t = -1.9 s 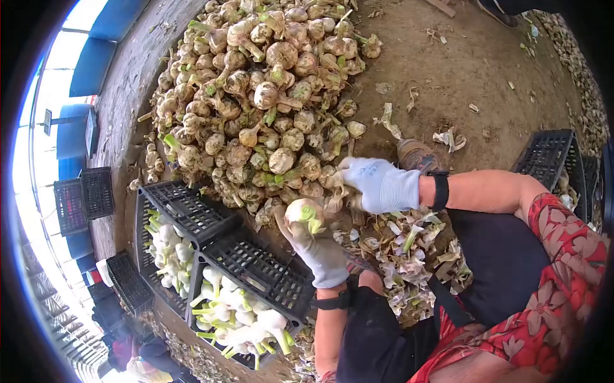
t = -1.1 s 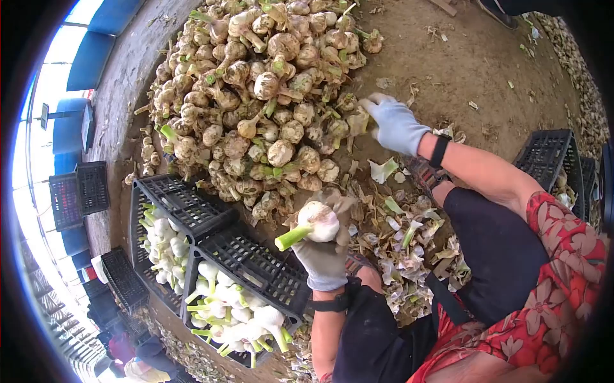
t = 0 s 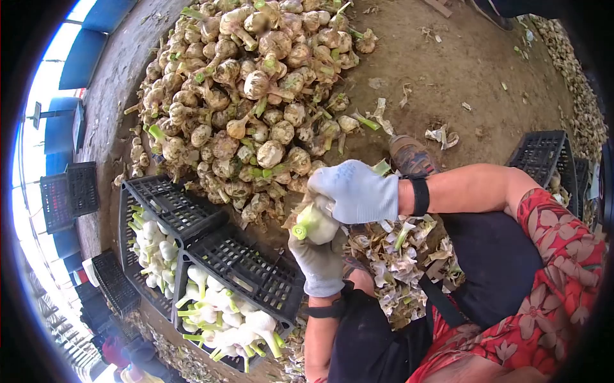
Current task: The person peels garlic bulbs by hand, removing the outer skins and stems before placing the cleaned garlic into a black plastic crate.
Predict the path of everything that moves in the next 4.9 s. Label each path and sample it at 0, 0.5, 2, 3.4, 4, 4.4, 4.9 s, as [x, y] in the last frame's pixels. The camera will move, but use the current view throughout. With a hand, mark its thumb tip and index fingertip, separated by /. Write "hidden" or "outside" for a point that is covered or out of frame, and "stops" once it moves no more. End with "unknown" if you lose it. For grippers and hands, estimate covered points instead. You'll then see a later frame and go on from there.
garlic bulb with green stem: [318, 223] [372, 243] [330, 194] [352, 213] [344, 211] [353, 212] [330, 202]
left hand: [293, 228]/[309, 204] [355, 244]/[367, 220] [335, 211]/[346, 201] [353, 230]/[340, 208] [348, 230]/[335, 209] [348, 235]/[335, 210] [328, 229]/[317, 215]
right hand: [321, 202]/[318, 192] [330, 186]/[330, 176] [354, 203]/[331, 172] [346, 207]/[342, 197] [356, 209]/[348, 200] [352, 167]/[350, 160] [332, 195]/[327, 185]

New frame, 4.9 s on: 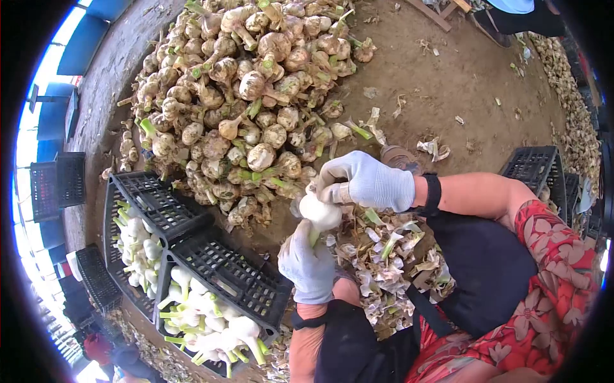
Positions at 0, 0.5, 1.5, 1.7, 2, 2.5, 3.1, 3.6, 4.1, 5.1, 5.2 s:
garlic bulb with green stem: [320, 209] [224, 241] hidden hidden hidden hidden hidden hidden hidden hidden hidden
garlic bulb with green stem: [261, 156] [261, 156] [264, 155] [275, 184] [316, 212] [317, 220] [307, 197] [313, 215] [308, 226] [327, 231] [327, 234]
garlic skin with green stalk: hidden hidden hidden hidden hidden hidden hidden [323, 188] [372, 95] stops
left hand: [317, 236]/[306, 221] [243, 260]/[235, 253] [275, 164]/[253, 145] [283, 188]/[262, 176] [325, 221]/[295, 205] [334, 220]/[296, 194] [293, 214]/[286, 195] [277, 218]/[289, 200] [284, 235]/[272, 203] [301, 233]/[288, 198] [289, 231]/[286, 200]
right hand: [323, 201]/[318, 191] [352, 217]/[338, 203] [371, 221]/[363, 215] [364, 218]/[358, 209] [309, 191]/[312, 188] [316, 207]/[322, 202] [327, 191]/[319, 191] [333, 201]/[325, 202] [332, 215]/[318, 181] [334, 194]/[338, 188] [351, 203]/[353, 197]

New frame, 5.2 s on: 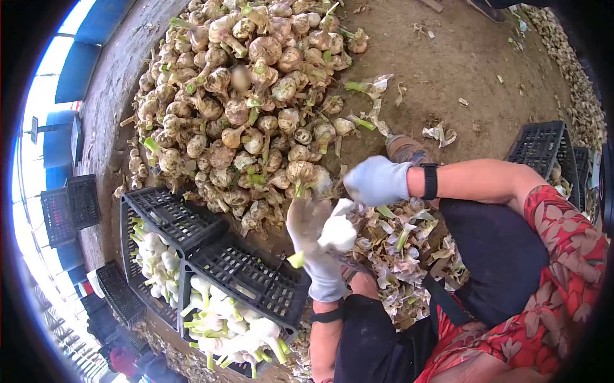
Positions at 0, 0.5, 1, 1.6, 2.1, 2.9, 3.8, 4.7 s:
garlic bulb with green stem: [337, 233] [293, 236] [294, 245] [333, 237] [338, 246] [332, 251] [325, 244] [330, 251]
garlic bulb with green stem: [300, 172] [300, 172] [300, 172] [304, 218] [312, 224] [309, 229] [295, 203] [313, 216]
left hand: [297, 234]/[293, 202] [275, 236]/[278, 214] [273, 246]/[273, 232] [323, 219]/[285, 207] [317, 229]/[301, 211] [298, 245]/[288, 210] [288, 230]/[294, 207] [294, 240]/[316, 212]
right hand: [359, 198]/[361, 192] [323, 229]/[308, 213] [339, 255]/[323, 239] [291, 206]/[292, 203] [307, 208]/[319, 208] [299, 215]/[303, 211] [316, 215]/[309, 214] [322, 203]/[317, 193]

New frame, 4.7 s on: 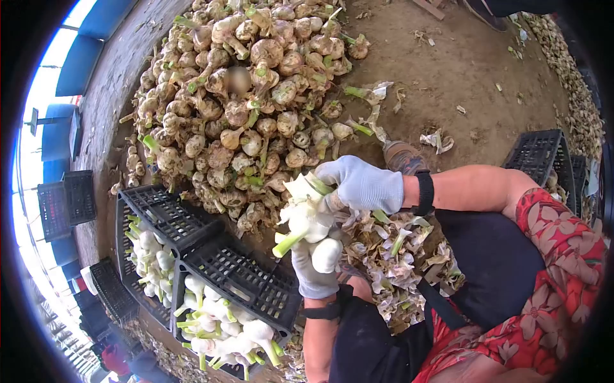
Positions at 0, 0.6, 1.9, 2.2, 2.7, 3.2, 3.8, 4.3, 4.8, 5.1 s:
garlic bulb with green stem: [326, 255] [339, 261] [340, 249] [342, 246] [340, 232] [344, 239] [307, 259] [269, 295] hidden hidden
garlic bulb with green stem: [310, 219] [335, 226] [334, 203] [336, 203] [331, 202] [322, 199] [288, 225] [235, 268] hidden hidden
wide green garlic peel: [312, 185] [328, 154] stops
left hand: [291, 242]/[313, 215] [327, 235]/[327, 217] [326, 221]/[322, 211] [328, 226]/[323, 214] [326, 212]/[329, 212] [324, 212]/[302, 191] [277, 237]/[290, 218] [218, 294]/[236, 259] [216, 380]/[212, 370] [217, 346]/[201, 344]
right hand: [319, 207]/[314, 196] [355, 220]/[334, 209] [323, 187]/[326, 191] [324, 220]/[329, 188] [320, 190]/[324, 185] [319, 182]/[324, 185] [320, 230]/[311, 216] [378, 205]/[363, 190] [390, 191]/[382, 188] [390, 189]/[381, 186]

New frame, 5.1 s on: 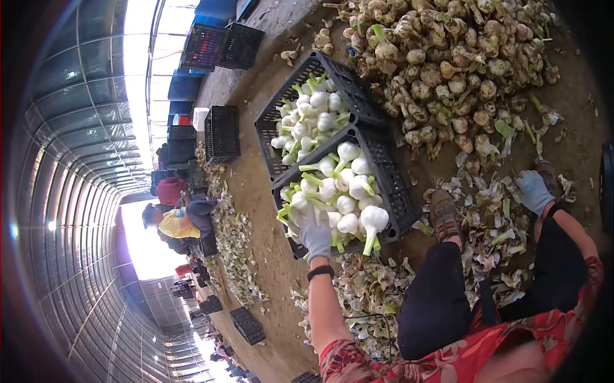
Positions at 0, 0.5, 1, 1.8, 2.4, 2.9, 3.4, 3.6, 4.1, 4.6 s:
garlic bulb with green stem: [483, 145] [483, 145] [483, 145] [474, 148] [467, 151] [467, 166] [467, 170] [464, 151] [461, 162] [463, 167]
left hand: [317, 214]/[304, 204] [314, 219]/[297, 209] [323, 227]/[311, 216] [481, 147]/[479, 144] [472, 137]/[480, 137] [470, 149]/[474, 147] [463, 141]/[487, 154] [476, 143]/[477, 139] [459, 149]/[476, 147] [463, 151]/[471, 147]
right hand: [522, 193]/[519, 186] [521, 192]/[519, 186] [528, 180]/[531, 158] [539, 197]/[541, 188] [490, 149]/[491, 148] [481, 153]/[480, 154] [493, 153]/[488, 144] [491, 150]/[487, 146] [506, 131]/[499, 132] [496, 171]/[495, 145]

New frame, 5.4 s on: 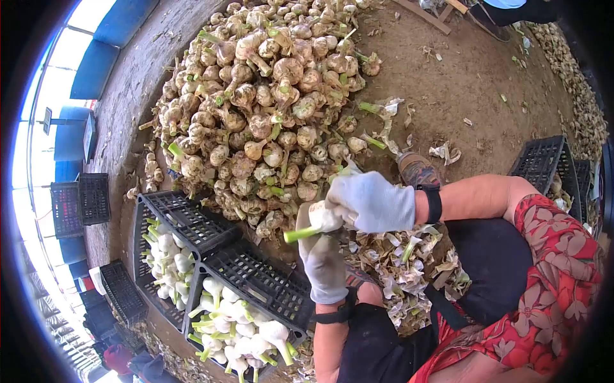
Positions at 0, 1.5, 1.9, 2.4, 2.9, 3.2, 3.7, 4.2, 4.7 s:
garlic bulb with green stem: [325, 216] [309, 242] [302, 245] [301, 253] [322, 239] [327, 233] [356, 236] [358, 247] [341, 257]
garlic bulb with green stem: [308, 191] [308, 191] [308, 191] [308, 191] [308, 216] [310, 206] [336, 211] [334, 221] [331, 226]
left hand: [313, 231]/[309, 206] [302, 238]/[312, 230] [300, 241]/[306, 230] [293, 248]/[298, 237] [315, 218]/[303, 215] [317, 208]/[310, 207] [346, 212]/[312, 197] [349, 222]/[322, 208] [303, 235]/[334, 211]
right hand: [339, 214]/[334, 204] [344, 272]/[337, 271] [332, 249]/[327, 237] [317, 222]/[303, 204] [326, 205]/[328, 201] [337, 204]/[338, 197] [337, 196]/[337, 197] [331, 215]/[335, 208] [338, 205]/[331, 193]

